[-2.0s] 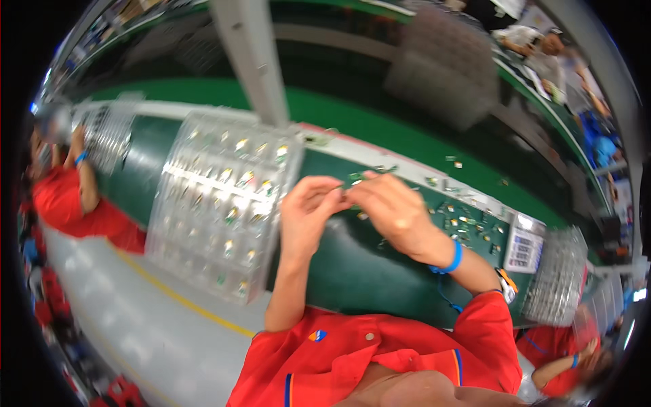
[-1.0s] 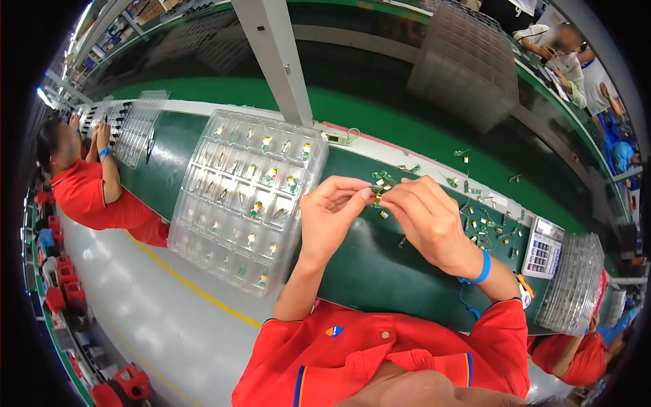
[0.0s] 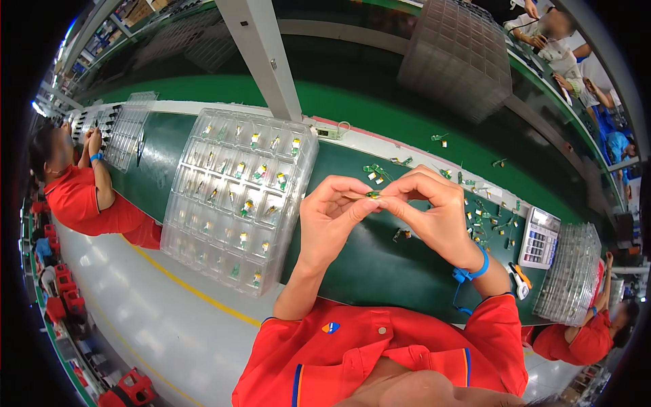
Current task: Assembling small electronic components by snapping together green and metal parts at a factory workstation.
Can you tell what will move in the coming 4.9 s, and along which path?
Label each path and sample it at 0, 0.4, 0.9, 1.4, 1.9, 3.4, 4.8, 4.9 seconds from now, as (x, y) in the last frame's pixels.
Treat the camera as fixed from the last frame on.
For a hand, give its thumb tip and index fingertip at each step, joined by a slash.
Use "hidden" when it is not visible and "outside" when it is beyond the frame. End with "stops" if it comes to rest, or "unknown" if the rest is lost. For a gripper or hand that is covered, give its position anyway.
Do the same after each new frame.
small green circuit board with battery: (373, 194) (381, 201) (384, 204) (379, 213) (374, 208) (181, 234) hidden hidden
small green circuit board with battery: (439, 138) (439, 138) (439, 138) (439, 138) (439, 138) (382, 118) (387, 218) (388, 222)
left hand: (370, 201)/(366, 190) (369, 202)/(369, 191) (372, 209)/(370, 199) (371, 218)/(368, 214) (368, 216)/(370, 206) (177, 239)/(174, 235) (369, 218)/(372, 205) (373, 217)/(376, 205)
right hand: (385, 204)/(390, 194) (390, 215)/(395, 196) (391, 211)/(396, 196) (391, 220)/(392, 206) (389, 215)/(386, 199) (386, 117)/(396, 118) (404, 216)/(403, 210) (408, 222)/(401, 217)

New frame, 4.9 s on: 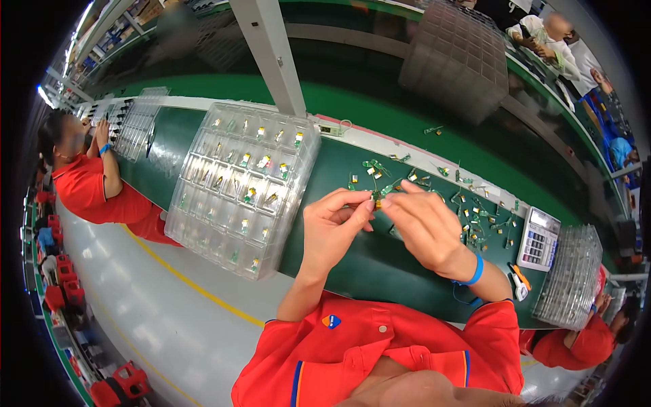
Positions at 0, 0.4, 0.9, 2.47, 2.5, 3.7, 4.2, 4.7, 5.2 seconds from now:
small green circuit board with battery: (377, 200) (376, 206) (378, 203) (383, 215) (383, 216) (382, 217) (380, 218) (325, 209) (201, 232)
small green circuit board with battery: (433, 129) (433, 129) (433, 129) (433, 129) (433, 129) (433, 129) (433, 129) (433, 129) (422, 149)
left hand: (368, 204)/(371, 194) (369, 203)/(373, 195) (366, 200)/(371, 193) (363, 215)/(368, 207) (363, 215)/(368, 208) (362, 214)/(363, 204) (366, 222)/(366, 215) (322, 217)/(318, 211) (210, 231)/(205, 232)
right hand: (401, 210)/(393, 202) (404, 220)/(391, 206) (389, 216)/(393, 208) (383, 225)/(389, 211) (384, 226)/(389, 211) (383, 225)/(387, 211) (375, 220)/(378, 210) (368, 180)/(358, 161) (358, 107)/(359, 104)

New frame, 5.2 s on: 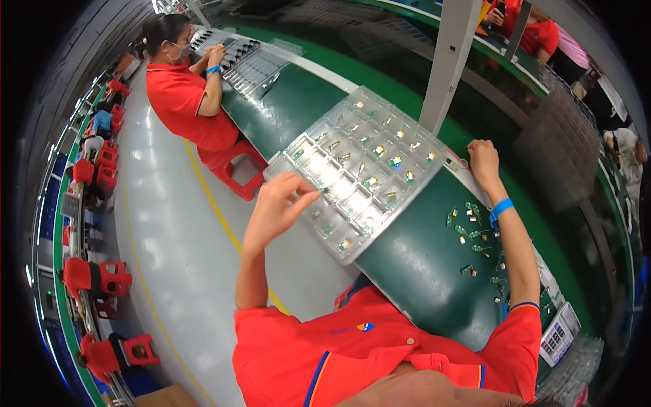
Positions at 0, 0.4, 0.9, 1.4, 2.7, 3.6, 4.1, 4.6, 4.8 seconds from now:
small green circuit board with battery: (322, 190) (305, 164) hidden hidden hidden hidden hidden hidden hidden
small green circuit board with battery: (517, 197) (510, 211) (502, 228) (497, 272) (518, 244) stops
left hand: (317, 194)/(310, 193) (303, 159)/(295, 149) (367, 209)/(365, 203) (478, 267)/(482, 264) (494, 244)/(502, 236) (491, 242)/(495, 238) (492, 243)/(495, 239) (496, 241)/(499, 240) (497, 245)/(500, 242)
right hand: (470, 151)/(471, 148) (496, 191)/(497, 185) (499, 233)/(499, 224) (489, 275)/(499, 270) (510, 256)/(519, 249) (507, 268)/(513, 250) (505, 262)/(513, 256) (503, 257)/(508, 256) (502, 256)/(505, 254)

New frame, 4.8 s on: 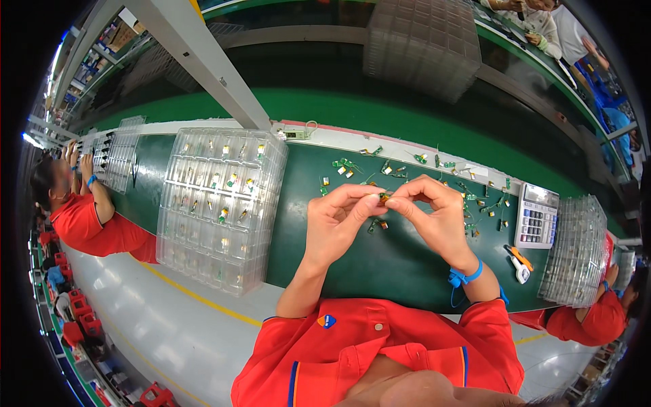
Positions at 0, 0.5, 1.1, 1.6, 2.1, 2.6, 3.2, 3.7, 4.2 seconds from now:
small green circuit board with battery: (384, 197) (384, 206) (383, 210) (386, 226) (387, 225) (387, 232) (385, 215) (393, 217) (270, 222)
left hand: (374, 199)/(378, 191) (371, 205)/(373, 194) (369, 210)/(369, 201) (372, 228)/(371, 218) (376, 231)/(373, 223) (379, 229)/(386, 235) (377, 219)/(380, 217) (393, 222)/(387, 211) (269, 230)/(265, 232)
right hand: (392, 204)/(396, 199) (385, 217)/(393, 203) (390, 220)/(394, 205) (395, 235)/(400, 219) (398, 234)/(401, 219) (395, 240)/(398, 224) (396, 225)/(396, 206) (392, 217)/(394, 208) (390, 182)/(382, 168)

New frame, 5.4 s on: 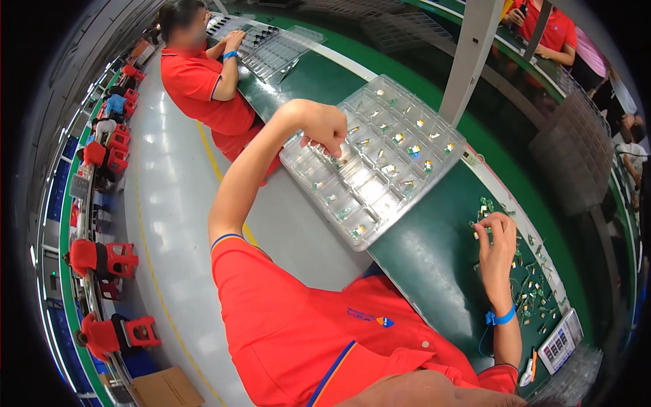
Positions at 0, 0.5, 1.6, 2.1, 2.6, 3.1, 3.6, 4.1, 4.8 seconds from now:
small green circuit board with battery: (475, 228) (446, 240) (452, 243) (453, 241) (452, 251) (460, 240) (467, 233) (471, 230) (479, 233)
left hand: (337, 155)/(324, 149) (430, 227)/(436, 216) (445, 234)/(455, 238) (450, 232)/(458, 233) (449, 242)/(457, 248) (453, 230)/(464, 234) (458, 229)/(467, 226) (465, 226)/(472, 221) (470, 228)/(475, 224)
right hand: (480, 226)/(486, 224) (457, 246)/(465, 243) (464, 248)/(471, 236) (468, 255)/(477, 243) (474, 240)/(479, 233) (471, 257)/(476, 245) (479, 254)/(480, 244) (478, 244)/(483, 237) (488, 242)/(491, 237)

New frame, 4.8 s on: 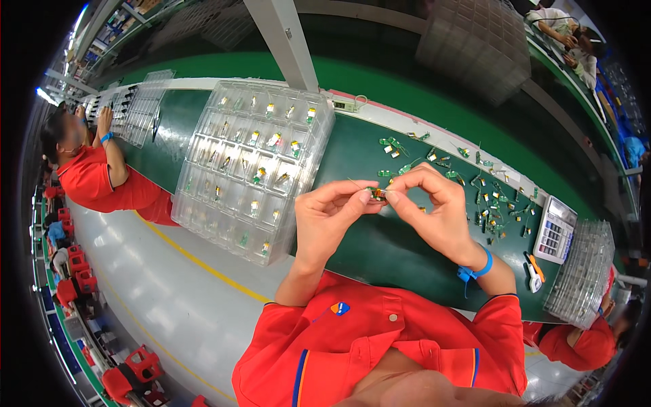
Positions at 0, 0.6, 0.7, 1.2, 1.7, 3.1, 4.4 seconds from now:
small green circuit board with battery: (377, 193) (375, 189) (375, 188) (378, 192) (382, 201) (378, 213) (348, 200)
left hand: (364, 193)/(369, 184) (364, 189)/(371, 179) (365, 190)/(372, 178) (367, 195)/(370, 181) (365, 201)/(365, 188) (367, 217)/(372, 209) (344, 206)/(333, 191)
right hand: (394, 197)/(394, 190) (389, 198)/(394, 189) (389, 197)/(392, 189) (387, 203)/(395, 184) (385, 214)/(393, 199) (379, 227)/(393, 207) (361, 191)/(354, 198)

